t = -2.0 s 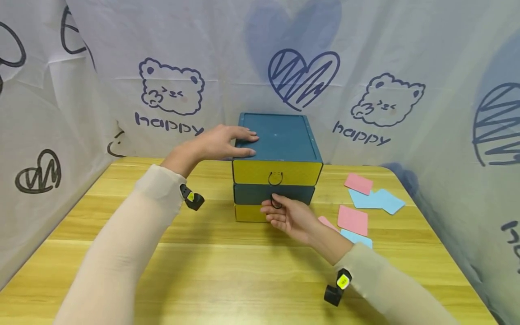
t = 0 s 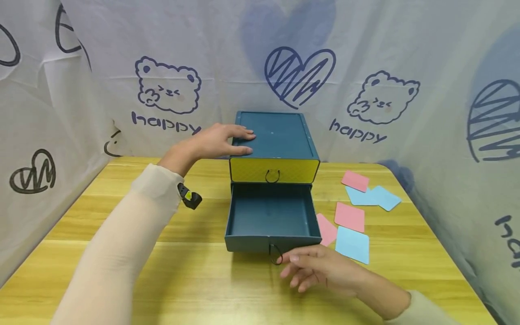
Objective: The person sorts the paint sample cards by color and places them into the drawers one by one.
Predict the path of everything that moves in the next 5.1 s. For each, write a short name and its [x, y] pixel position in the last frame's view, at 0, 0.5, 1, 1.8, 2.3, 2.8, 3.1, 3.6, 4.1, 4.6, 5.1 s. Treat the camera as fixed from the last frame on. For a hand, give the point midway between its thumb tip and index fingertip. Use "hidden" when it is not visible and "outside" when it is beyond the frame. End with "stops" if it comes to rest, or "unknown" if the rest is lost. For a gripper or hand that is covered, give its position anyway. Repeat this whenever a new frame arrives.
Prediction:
right hand: [282, 256] [319, 243] [341, 206] [332, 208] [332, 209] [332, 207] [330, 208] [333, 209] [334, 213] [335, 213] [340, 206]

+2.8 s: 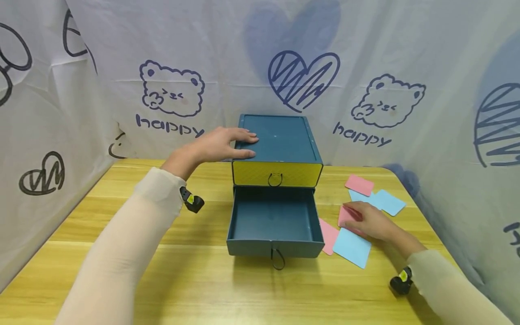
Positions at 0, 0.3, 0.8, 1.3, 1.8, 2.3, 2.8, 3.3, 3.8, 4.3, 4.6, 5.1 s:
pink paint sample card: [351, 218] [351, 219] [355, 223] [358, 226] [359, 228] [362, 223] [364, 210] [354, 198] [311, 205] [269, 219] stops
right hand: [336, 210] [334, 212] [337, 213] [338, 217] [339, 217] [343, 210] [353, 191] [347, 181] [316, 191] [303, 193] [313, 196] [319, 213]

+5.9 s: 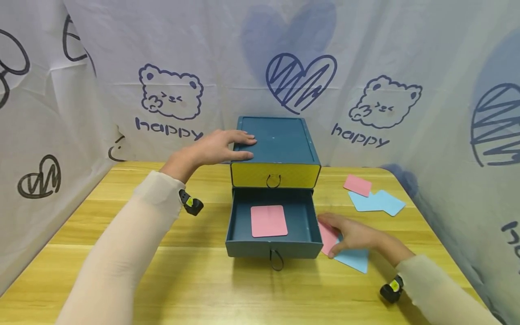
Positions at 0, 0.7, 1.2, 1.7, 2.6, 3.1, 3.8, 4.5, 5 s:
pink paint sample card: [327, 238] [328, 239] [329, 222] [336, 210] [306, 213] [292, 212] [279, 219] stops
right hand: [317, 230] [315, 232] [318, 219] [328, 208] [300, 213] [292, 216] [312, 208] [343, 188] [350, 179]

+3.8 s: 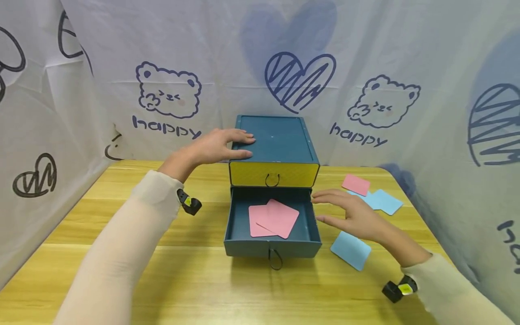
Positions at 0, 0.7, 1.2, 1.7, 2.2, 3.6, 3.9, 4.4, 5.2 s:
right hand: [310, 208] [342, 188] [348, 179] [349, 178] [347, 181] [345, 184] [344, 185] [342, 182] [340, 180]

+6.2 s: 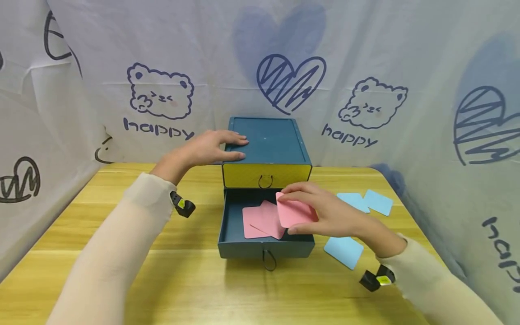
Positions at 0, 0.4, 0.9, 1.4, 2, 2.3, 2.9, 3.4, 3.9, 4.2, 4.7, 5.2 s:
teal drawer: [266, 225] [266, 225] [266, 225] [266, 225] [266, 225] [266, 225] [264, 223] [264, 213] [264, 203] [264, 198] stops
pink paint sample card: [296, 211] [259, 221] [243, 221] [243, 221] [243, 221] [243, 221] [243, 221] [243, 221] hidden hidden hidden hidden
right hand: [280, 212] [249, 220] [247, 216] [268, 227] [280, 260] [273, 260] [262, 247] [261, 224] [260, 205] [260, 198] [270, 204] [262, 214]

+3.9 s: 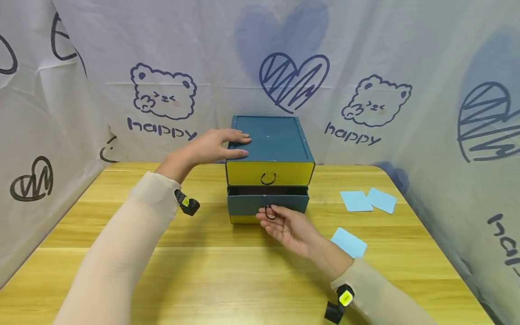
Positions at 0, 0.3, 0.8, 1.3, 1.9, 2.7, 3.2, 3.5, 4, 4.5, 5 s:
yellow drawer: [252, 219] [252, 219] [252, 219] [252, 219] [265, 215] [266, 229] [267, 238] stops
right hand: [265, 204] [265, 197] [275, 203] [266, 213] [263, 216] [264, 246] [266, 267] [267, 277] [289, 270] [328, 232] [337, 232]

